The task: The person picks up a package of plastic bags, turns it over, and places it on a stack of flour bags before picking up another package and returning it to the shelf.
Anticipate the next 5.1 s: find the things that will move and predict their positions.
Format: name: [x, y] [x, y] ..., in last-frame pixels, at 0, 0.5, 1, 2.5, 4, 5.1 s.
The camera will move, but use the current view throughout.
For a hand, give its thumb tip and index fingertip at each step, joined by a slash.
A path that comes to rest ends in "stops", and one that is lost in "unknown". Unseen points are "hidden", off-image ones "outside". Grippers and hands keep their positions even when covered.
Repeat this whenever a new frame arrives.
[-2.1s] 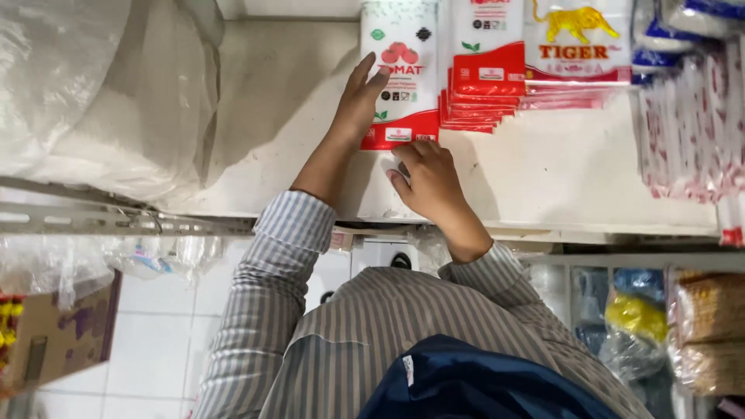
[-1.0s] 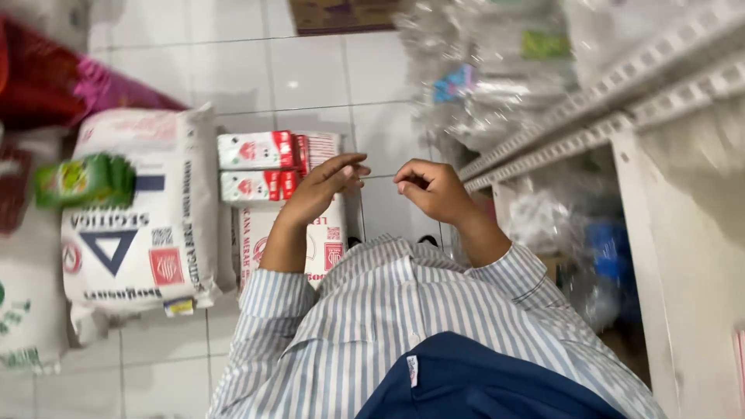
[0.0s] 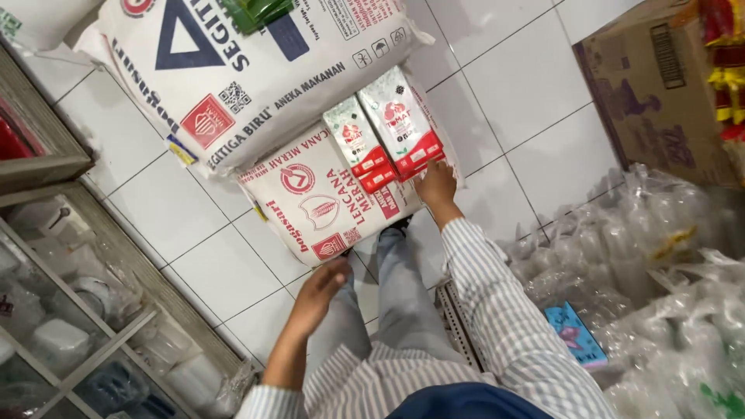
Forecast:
red and white Tomat plastic bag pack: [399, 120] [397, 101] [415, 126] outside outside outside
left hand: [341, 277]/[344, 263] [352, 264]/[347, 249] [339, 271]/[342, 260] outside outside outside
right hand: [416, 179]/[428, 165] [407, 147]/[431, 128] [420, 157]/[418, 157] outside outside outside

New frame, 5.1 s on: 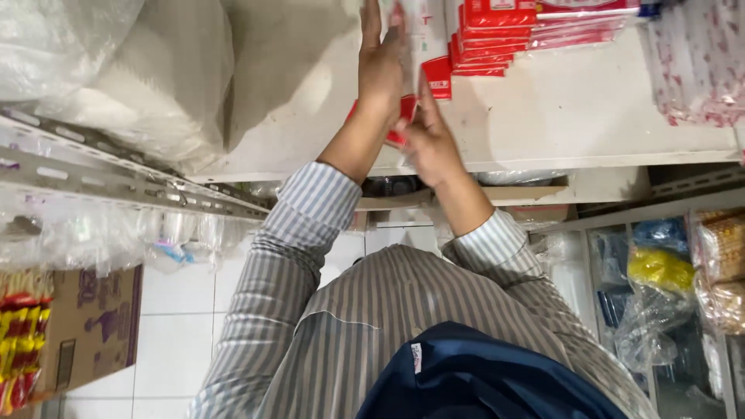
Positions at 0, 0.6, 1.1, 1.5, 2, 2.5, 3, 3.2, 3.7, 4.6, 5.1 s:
red and white Tomat plastic bag pack: [398, 68] [410, 36] [396, 38] [398, 33] [317, 183] stops
red and white Tomat plastic bag pack: outside outside outside outside outside outside outside outside outside [212, 395] [198, 400]
left hand: [395, 23]/outside [393, 69]/[376, 45] [359, 49]/[358, 37] [356, 75]/[357, 59] [329, 210]/[320, 184] [220, 353]/[212, 333] outside outside outside [244, 416]/[252, 415] outside
right hand: [402, 128]/[419, 74] [413, 130]/[397, 101] [407, 91]/[394, 73] [395, 104]/[379, 82] [420, 125]/[411, 101] [347, 179]/[333, 170] [156, 363]/[135, 369] [137, 386]/[121, 392] [199, 371]/[194, 372] [217, 371]/[210, 369] [204, 378]/[203, 377]

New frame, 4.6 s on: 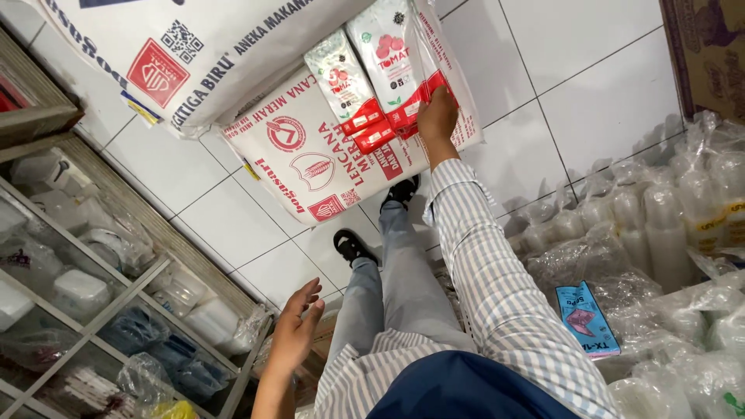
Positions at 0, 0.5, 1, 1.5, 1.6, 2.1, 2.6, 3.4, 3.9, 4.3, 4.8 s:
red and white Tomat plastic bag pack: [396, 61] [399, 147] [205, 371] outside outside outside outside outside outside outside outside
left hand: [321, 303]/[317, 281] [300, 340]/[302, 310] [77, 364]/[195, 258] outside outside outside outside outside outside outside outside
right hand: [421, 99]/[434, 91] [419, 186]/[424, 162] outside outside outside outside outside outside outside outside outside

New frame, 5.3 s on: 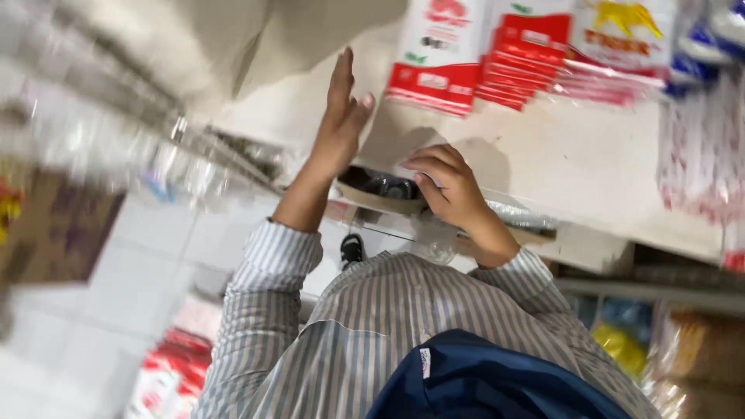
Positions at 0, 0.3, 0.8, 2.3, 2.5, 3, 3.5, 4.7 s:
red and white Tomat plastic bag pack: [160, 384] [160, 384] [160, 384] [114, 356] [122, 349] [109, 354] outside outside
left hand: [370, 96]/[347, 53] [276, 235]/[239, 206] [152, 405]/[126, 395] [166, 390]/[171, 387] [184, 379]/[190, 375] [157, 380]/[167, 372] outside/[113, 407] [92, 412]/[131, 343]
right hand: [418, 176]/[409, 165] [342, 246]/[331, 238] [205, 366]/[187, 369] [159, 323]/[143, 310] [163, 321]/[147, 308] [153, 320]/[140, 318] [87, 372]/[86, 374] [94, 367]/[66, 324]

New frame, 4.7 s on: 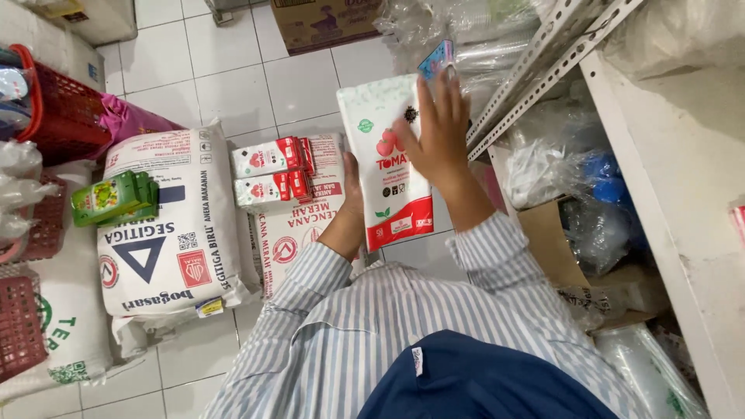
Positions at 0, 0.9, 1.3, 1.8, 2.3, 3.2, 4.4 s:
red and white Tomat plastic bag pack: [388, 161] [579, 264] [698, 275] outside outside outside hidden
left hand: [342, 155]/[392, 136] [515, 195]/[555, 199] [610, 209]/[659, 224] outside outside outside [328, 232]/[328, 202]
right hand: [387, 127]/[411, 81] [585, 251]/[664, 234] [675, 271]/[742, 244] outside outside outside [393, 214]/[383, 208]

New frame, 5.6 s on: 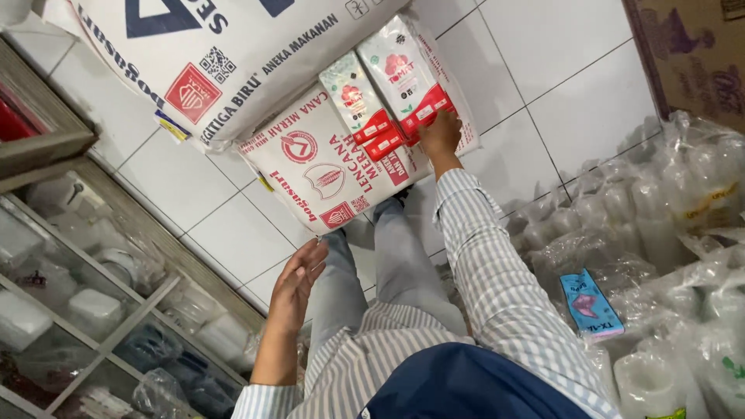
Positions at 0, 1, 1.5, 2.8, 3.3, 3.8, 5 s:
red and white Tomat plastic bag pack: [404, 76] [418, 135] [290, 314] outside outside outside outside
left hand: [300, 267]/[315, 241] [309, 293]/[322, 259] [185, 398]/[285, 343] outside outside outside outside
right hand: [419, 129]/[436, 116] [435, 174]/[436, 154] outside/[344, 384] outside outside outside outside

